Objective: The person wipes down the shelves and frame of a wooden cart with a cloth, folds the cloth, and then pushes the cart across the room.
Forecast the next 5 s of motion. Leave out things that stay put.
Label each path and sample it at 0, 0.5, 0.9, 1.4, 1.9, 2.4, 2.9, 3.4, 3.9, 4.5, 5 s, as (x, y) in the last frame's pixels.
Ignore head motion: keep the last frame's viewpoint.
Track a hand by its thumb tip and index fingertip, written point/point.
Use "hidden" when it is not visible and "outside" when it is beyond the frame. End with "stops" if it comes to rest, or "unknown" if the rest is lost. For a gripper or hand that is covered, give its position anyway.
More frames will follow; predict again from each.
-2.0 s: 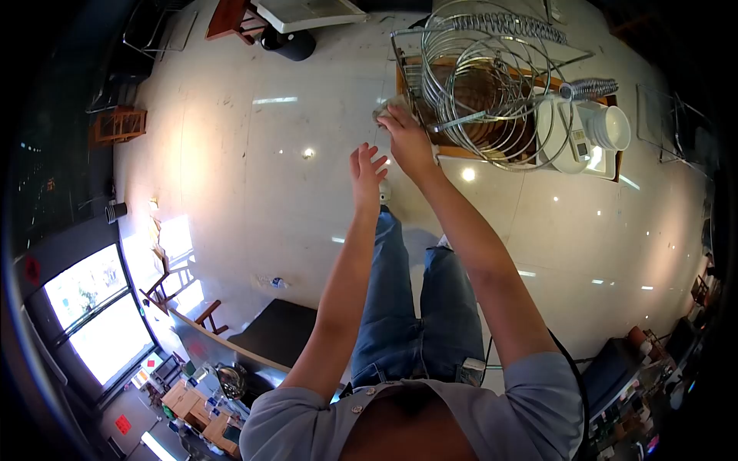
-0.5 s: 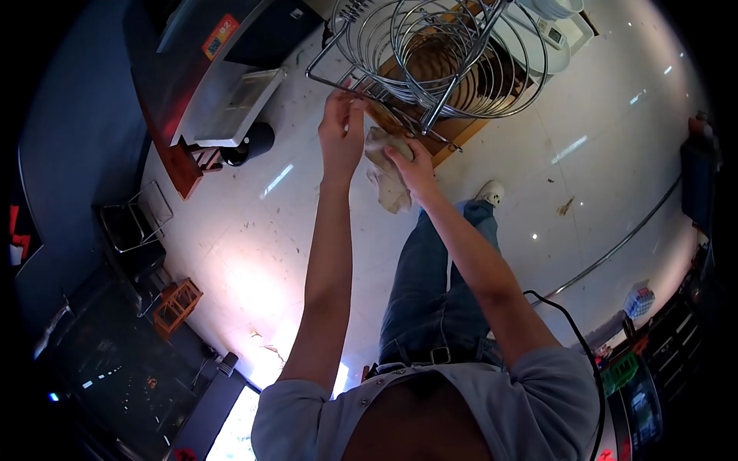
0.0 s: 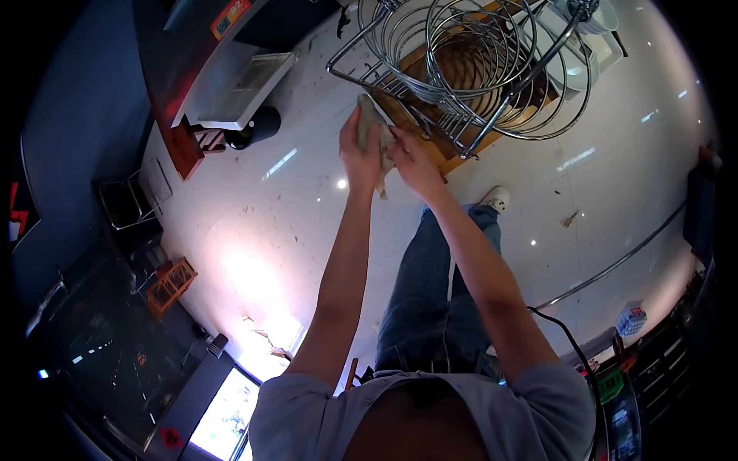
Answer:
beige cleaning cloth: (375, 136) (381, 112) (412, 149) (386, 136) (394, 136) (434, 230) (464, 182) (448, 176) (446, 179) (459, 188) (440, 169)
left hand: (374, 127)/(354, 108) (383, 104)/(372, 87) (422, 165)/(420, 145) (384, 120)/(379, 102) (392, 144)/(391, 125) (417, 217)/(424, 204) (400, 126)/(399, 113) (398, 133)/(396, 118) (411, 128)/(411, 113) (394, 130)/(388, 116) (407, 131)/(401, 120)
right hand: (393, 143)/(390, 134) (426, 159)/(429, 148) (427, 163)/(429, 149) (432, 170)/(430, 151) (436, 176)/(434, 157) (444, 195)/(446, 185) (460, 184)/(471, 170) (443, 180)/(444, 163) (442, 171)/(447, 163) (455, 188)/(464, 183) (441, 164)/(444, 158)

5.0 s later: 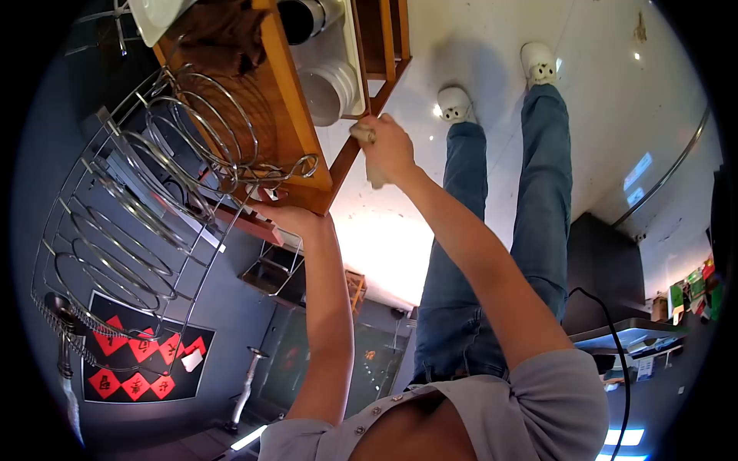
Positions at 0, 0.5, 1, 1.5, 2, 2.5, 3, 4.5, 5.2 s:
beige cleaning cloth: (368, 145) (362, 158) (370, 136) (372, 139) (387, 90) (389, 89) (388, 92) (388, 114) (398, 100)
left hand: (255, 207)/(261, 181) (254, 204)/(260, 176) (360, 155)/(342, 141) (358, 149)/(346, 139) (362, 131)/(359, 124) (367, 123)/(369, 114) (368, 127)/(366, 116) (368, 123)/(367, 113) (360, 121)/(361, 116)
right hand: (361, 141)/(362, 127) (356, 156)/(354, 142) (365, 139)/(372, 124) (371, 142)/(372, 128) (381, 89)/(382, 86) (386, 86)/(386, 83) (382, 90)/(384, 83) (375, 108)/(378, 100) (379, 88)/(383, 86)

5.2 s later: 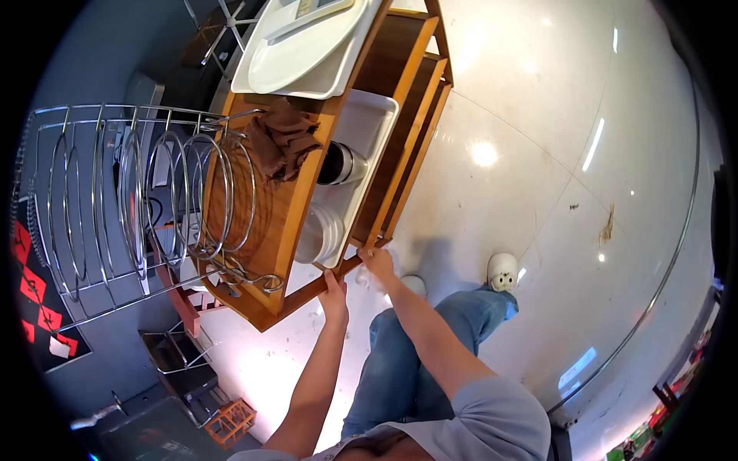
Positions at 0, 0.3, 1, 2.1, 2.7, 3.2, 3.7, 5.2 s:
beige cleaning cloth: (367, 270) (361, 271) (367, 278) (358, 248) (398, 219) (394, 235) (374, 217) (417, 128)
left hand: (329, 272)/(331, 269) (327, 274)/(329, 269) (331, 269)/(327, 262) (322, 277)/(321, 270) (396, 276)/(382, 261) (362, 244)/(337, 233) (358, 247)/(341, 239) (405, 228)/(387, 195)
right hand: (357, 252)/(360, 253) (355, 260)/(355, 257) (355, 257)/(357, 258) (349, 249)/(355, 237) (383, 218)/(382, 212) (365, 244)/(362, 239) (355, 244)/(356, 245) (415, 134)/(412, 125)

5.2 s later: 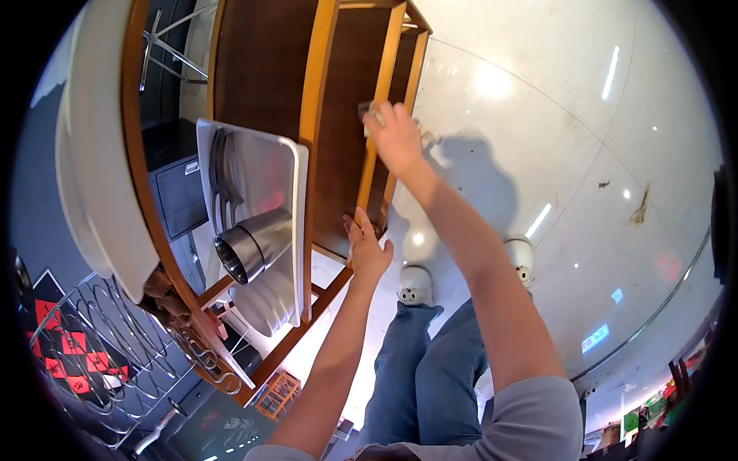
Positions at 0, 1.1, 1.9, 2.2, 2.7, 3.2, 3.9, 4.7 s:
beige cleaning cloth: (376, 119) (412, 86) (402, 19) (422, 31) (410, 24) (404, 10) outside (423, 121)
left hand: (387, 241)/(357, 208) (421, 132)/(382, 102) (424, 127)/(389, 89) (422, 128)/(386, 91) (411, 133)/(385, 89) (411, 134)/(383, 92) (419, 135)/(382, 97) (394, 138)/(384, 101)
right hand: (374, 128)/(367, 118) (368, 89)/(365, 79) (361, 20)/(360, 16) (379, 22)/(372, 15) outside outside outside (408, 127)/(403, 123)

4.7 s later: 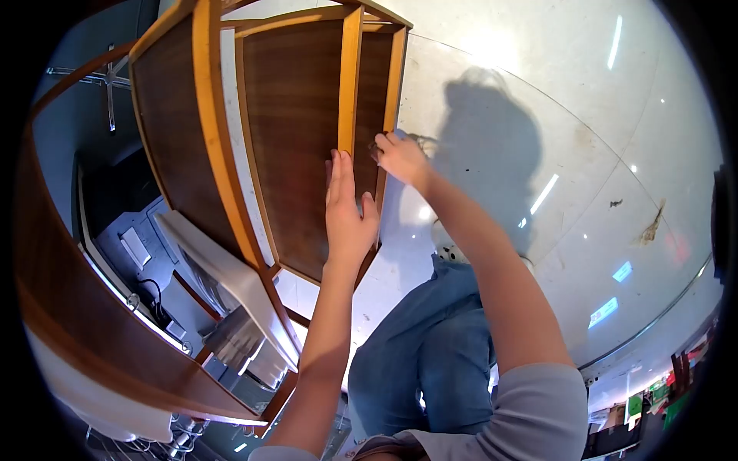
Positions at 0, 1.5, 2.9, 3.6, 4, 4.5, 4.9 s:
beige cleaning cloth: (406, 143) (396, 226) hidden outside outside (187, 427) (144, 382)
right hand: (388, 153)/(381, 147) (370, 230)/(370, 226) unknown

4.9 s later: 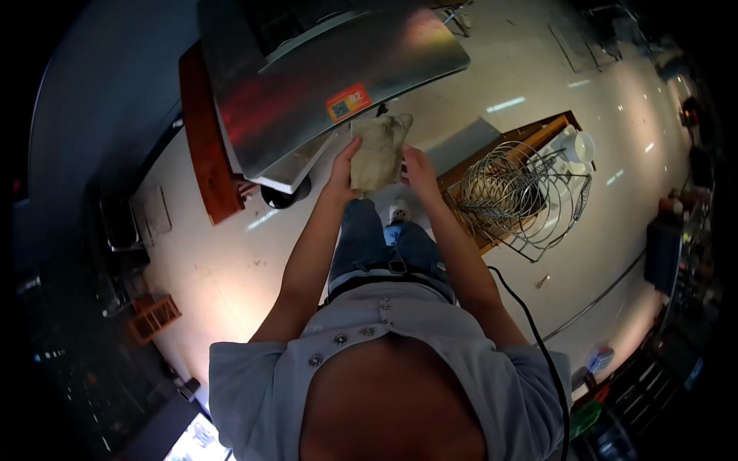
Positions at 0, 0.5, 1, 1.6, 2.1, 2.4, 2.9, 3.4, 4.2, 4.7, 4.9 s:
beige cleaning cloth: (378, 152) (398, 95) (398, 123) (423, 195) (440, 218) (451, 238) (465, 258) (463, 252) (499, 125) (515, 120) (529, 123)
wooden shelf cart: (507, 184) (507, 184) (507, 184) (507, 180) (504, 181) (510, 188) (516, 195) (517, 196) (523, 198) stops
left hand: (357, 135)/(381, 137) (401, 86)/(403, 78) (411, 110)/(413, 116) (433, 186)/(432, 175) (449, 212)/(458, 201) (463, 230)/(469, 220) (479, 247)/(485, 241) (479, 242)/(484, 238) (496, 128)/(494, 122) (510, 124)/(513, 117) (526, 126)/(529, 120)
right hand: (403, 149)/(399, 150) (396, 99)/(404, 100) (439, 181)/(431, 186) (467, 234)/(469, 240) (468, 233)/(478, 240) (492, 247)/(493, 247) (513, 261)/(510, 258) (515, 268)/(512, 264) (479, 127)/(503, 128) (510, 128)/(519, 121) (523, 128)/(531, 124)

